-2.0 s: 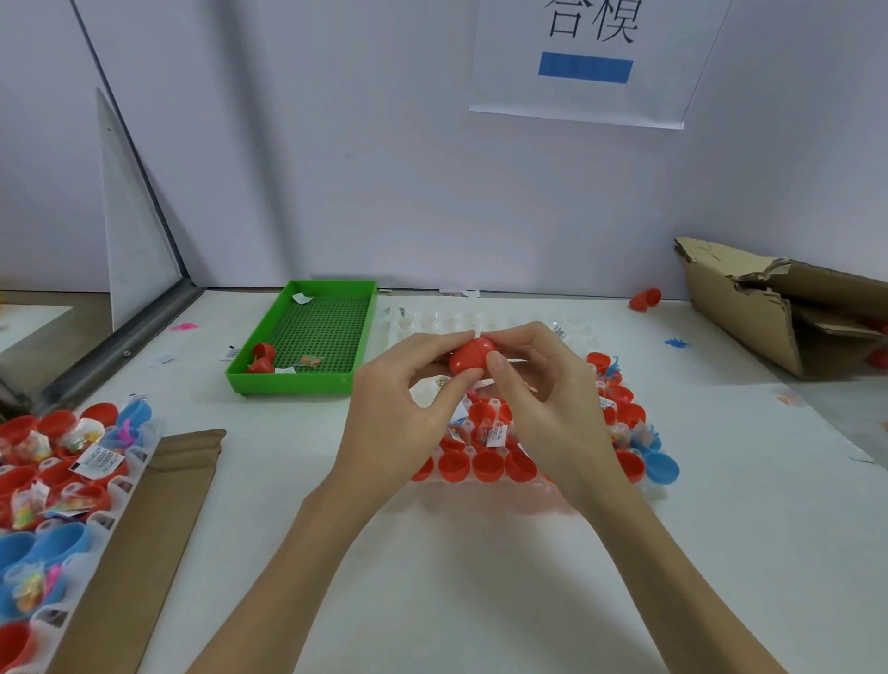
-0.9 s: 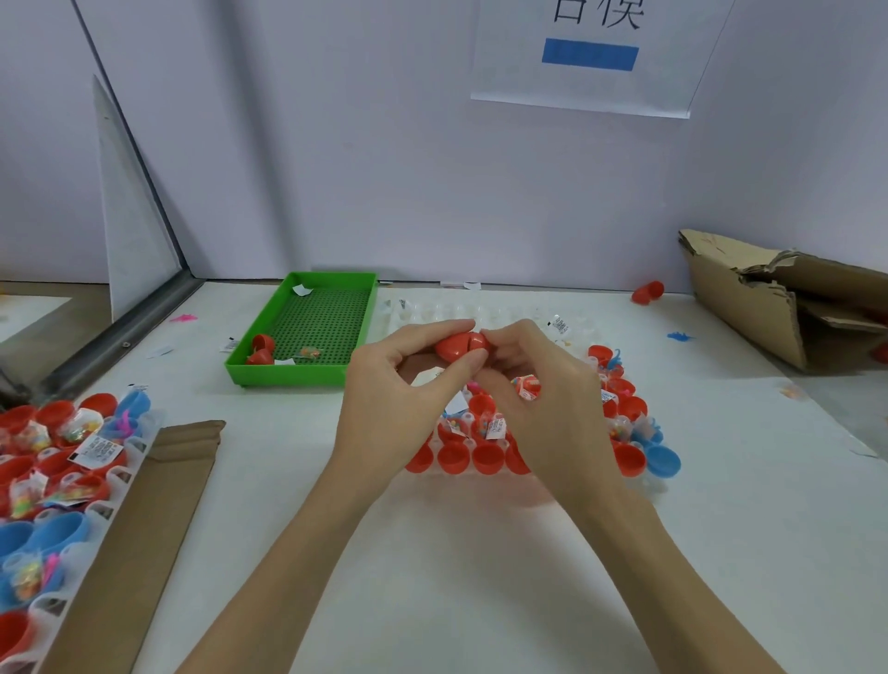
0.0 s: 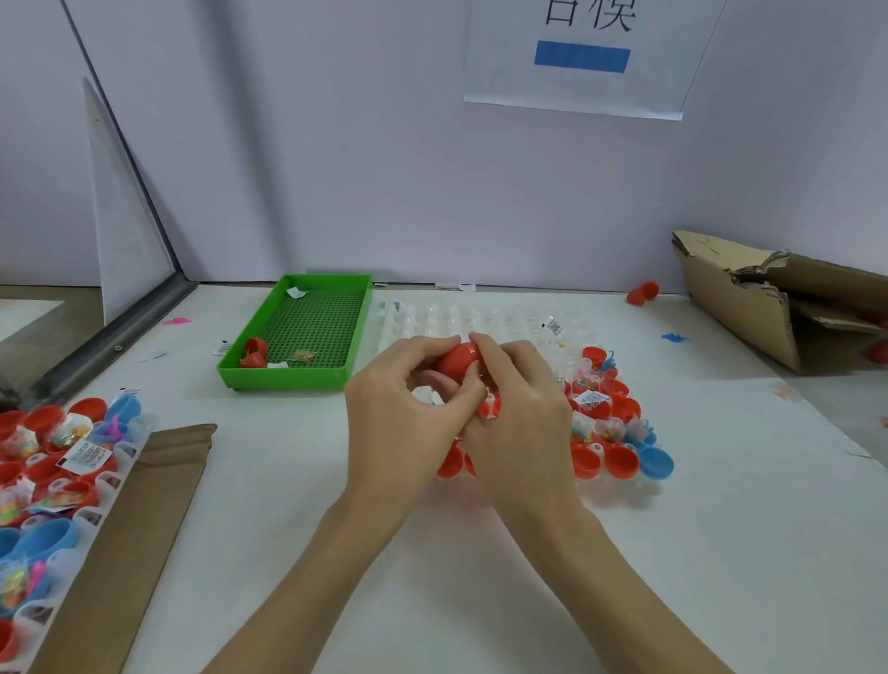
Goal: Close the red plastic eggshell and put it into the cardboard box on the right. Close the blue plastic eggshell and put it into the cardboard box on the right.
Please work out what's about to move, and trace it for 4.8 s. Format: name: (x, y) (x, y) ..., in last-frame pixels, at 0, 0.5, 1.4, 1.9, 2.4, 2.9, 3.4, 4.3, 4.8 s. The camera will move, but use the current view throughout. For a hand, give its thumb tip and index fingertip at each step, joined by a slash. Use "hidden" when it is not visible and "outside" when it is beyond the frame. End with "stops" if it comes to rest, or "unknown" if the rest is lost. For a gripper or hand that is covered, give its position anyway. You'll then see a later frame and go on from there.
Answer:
red plastic eggshell: (461, 361) (466, 356) (470, 352) (456, 347) (470, 350) (556, 298) hidden hidden hidden
left hand: (474, 374)/(464, 343) (481, 373)/(465, 335) (439, 336)/(478, 359) (441, 327)/(487, 373) (464, 343)/(467, 358) (375, 312)/(418, 347) (354, 307)/(404, 342) (424, 348)/(423, 375) (435, 358)/(453, 398)
right hand: (459, 379)/(472, 338) (467, 374)/(461, 338) (452, 365)/(462, 350) (445, 368)/(471, 312) (460, 365)/(471, 336) (566, 298)/(547, 291) (608, 303)/(594, 303) (461, 359)/(451, 364) (445, 371)/(446, 371)

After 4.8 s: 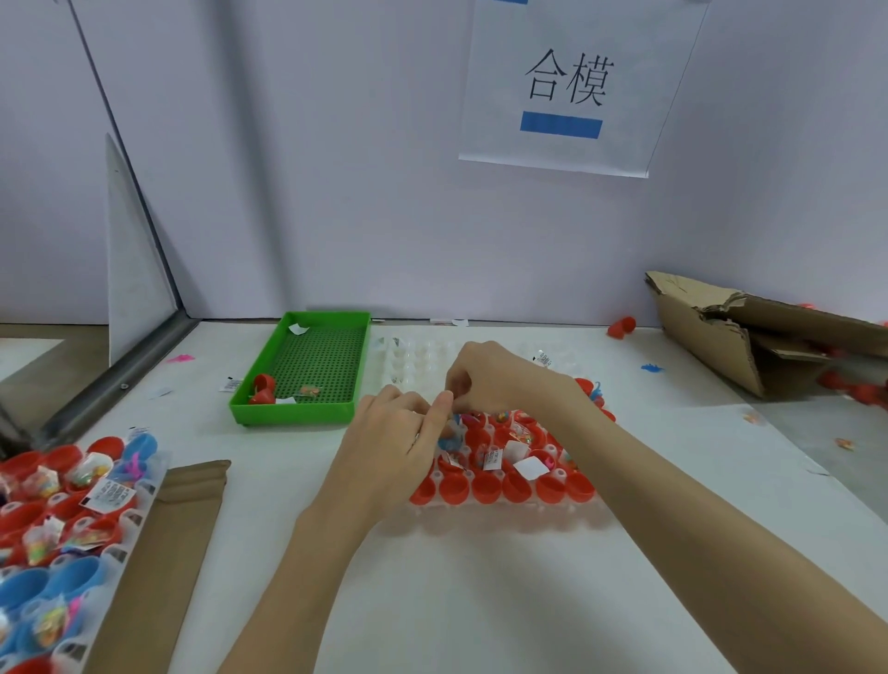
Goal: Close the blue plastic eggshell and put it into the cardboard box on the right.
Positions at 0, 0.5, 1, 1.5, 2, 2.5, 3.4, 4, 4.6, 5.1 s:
blue plastic eggshell: (451, 434) (452, 397) (463, 409) (480, 405) (478, 398) (472, 404) (459, 397) (465, 395) (457, 398) (465, 388)
left hand: (446, 393)/(458, 429) (447, 396)/(433, 391) (444, 409)/(442, 408) (412, 407)/(426, 402) (483, 412)/(471, 378) (475, 422)/(463, 399) (459, 390)/(455, 392) (466, 393)/(464, 399) (449, 396)/(454, 395) (466, 397)/(458, 370)
right hand: (447, 403)/(449, 404) (460, 381)/(456, 392) (473, 387)/(478, 398) (496, 387)/(498, 395) (499, 373)/(499, 383) (493, 371)/(490, 376) (477, 385)/(470, 378) (480, 375)/(474, 371) (472, 380)/(469, 375) (477, 375)/(473, 368)

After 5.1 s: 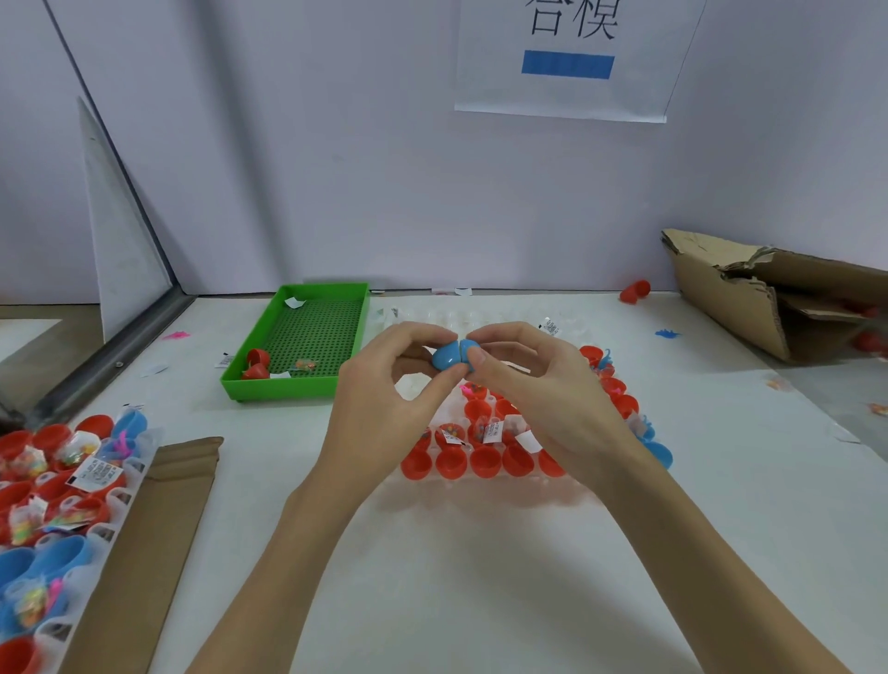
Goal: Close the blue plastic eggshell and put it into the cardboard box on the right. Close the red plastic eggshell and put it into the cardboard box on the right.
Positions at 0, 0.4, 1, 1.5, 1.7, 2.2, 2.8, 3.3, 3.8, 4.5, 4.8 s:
blue plastic eggshell: (455, 356) (450, 350) (461, 362) (479, 364) (475, 358) (476, 354) (443, 343) (483, 384) (839, 243) hidden hidden
left hand: (461, 366)/(452, 338) (458, 360)/(449, 330) (455, 376)/(452, 350) (445, 380)/(463, 338) (451, 376)/(459, 335) (476, 376)/(477, 333) (416, 321)/(452, 332) (385, 322)/(423, 337) (380, 321)/(425, 357) (413, 383)/(413, 383) (404, 375)/(412, 382)
right hand: (472, 342)/(469, 335) (476, 340)/(464, 326) (433, 373)/(466, 343) (471, 373)/(461, 380) (457, 364)/(454, 351) (485, 335)/(431, 363) (491, 320)/(433, 369) (494, 344)/(462, 392) (594, 294)/(553, 306) (533, 352)/(512, 350) (498, 373)/(475, 375)

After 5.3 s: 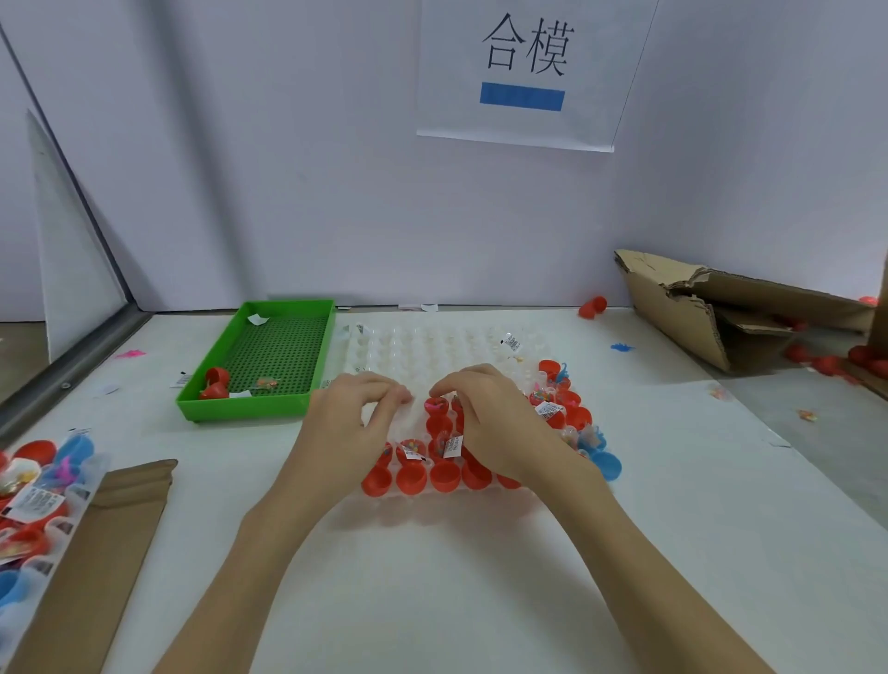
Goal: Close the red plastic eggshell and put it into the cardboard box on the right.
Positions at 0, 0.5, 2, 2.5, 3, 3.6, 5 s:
red plastic eggshell: (437, 416) (437, 416) (430, 402) (423, 382) (430, 381) (421, 372) (409, 374)
left hand: (397, 389)/(415, 402) (418, 390)/(446, 386) (434, 419)/(427, 405) (429, 399)/(419, 397) (424, 402)/(413, 409) (426, 389)/(409, 403) (426, 385)/(424, 341)
right hand: (475, 403)/(431, 388) (466, 382)/(439, 365) (443, 377)/(433, 379) (447, 362)/(434, 356) (459, 371)/(444, 357) (469, 338)/(439, 331) (439, 374)/(419, 361)

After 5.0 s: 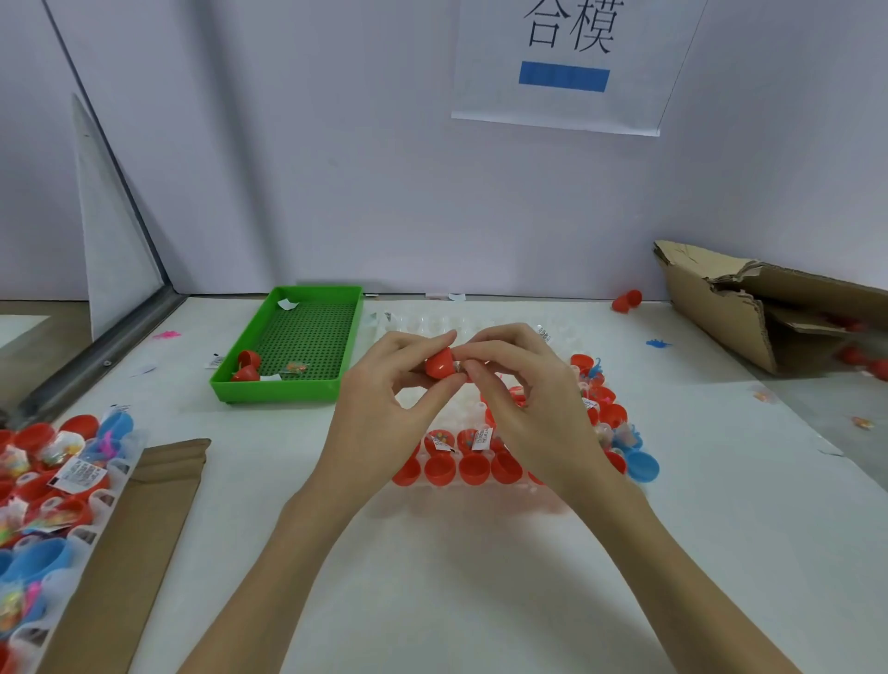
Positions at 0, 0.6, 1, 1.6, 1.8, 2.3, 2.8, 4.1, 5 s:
red plastic eggshell: (443, 364) (442, 360) (443, 358) (452, 366) (458, 372) (452, 371) (456, 366) (461, 360) (448, 365)
left hand: (458, 376)/(457, 330) (450, 372)/(456, 326) (452, 370)/(456, 325) (462, 382)/(468, 340) (471, 388)/(463, 357) (470, 385)/(458, 343) (464, 383)/(453, 353) (466, 372)/(470, 343) (465, 376)/(460, 353)
right hand: (472, 364)/(452, 350) (467, 362)/(462, 342) (478, 358)/(468, 345) (477, 346)/(471, 341) (484, 339)/(468, 346) (470, 347)/(466, 343) (479, 353)/(463, 343) (467, 357)/(428, 368) (456, 368)/(421, 363)

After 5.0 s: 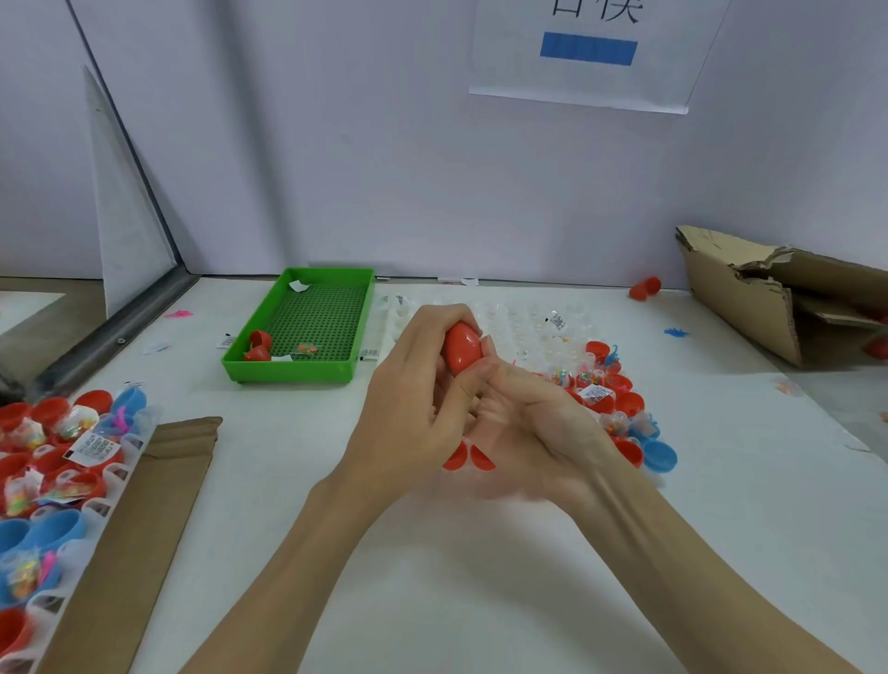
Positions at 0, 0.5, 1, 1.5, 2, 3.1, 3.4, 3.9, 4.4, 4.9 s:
red plastic eggshell: (462, 347) (458, 349) (832, 226) hidden hidden hidden hidden hidden hidden hidden
red plastic eggshell: (420, 450) (420, 450) (420, 450) (420, 450) (422, 438) (427, 442) (428, 442) (426, 436) (431, 394) (486, 427)
white paper slip: (534, 434) (534, 434) (534, 434) (534, 434) (534, 434) (534, 434) (534, 434) (537, 431) (543, 353) (482, 384)
left hand: (479, 359)/(475, 335) (481, 356)/(473, 313) (428, 319)/(435, 308) (398, 361)/(402, 368) (409, 425)/(440, 405) (412, 438)/(435, 412) (411, 436)/(436, 412) (410, 430)/(427, 410) (409, 392)/(414, 373) (465, 422)/(460, 375)
right hand: (470, 351)/(435, 344) (472, 347)/(439, 349) (682, 239)/(644, 236) (566, 342)/(553, 340) (563, 340)/(545, 344) (494, 393)/(481, 380) (494, 384)/(476, 378) (529, 440)/(537, 433) (554, 350)/(548, 356) (493, 380)/(483, 383)

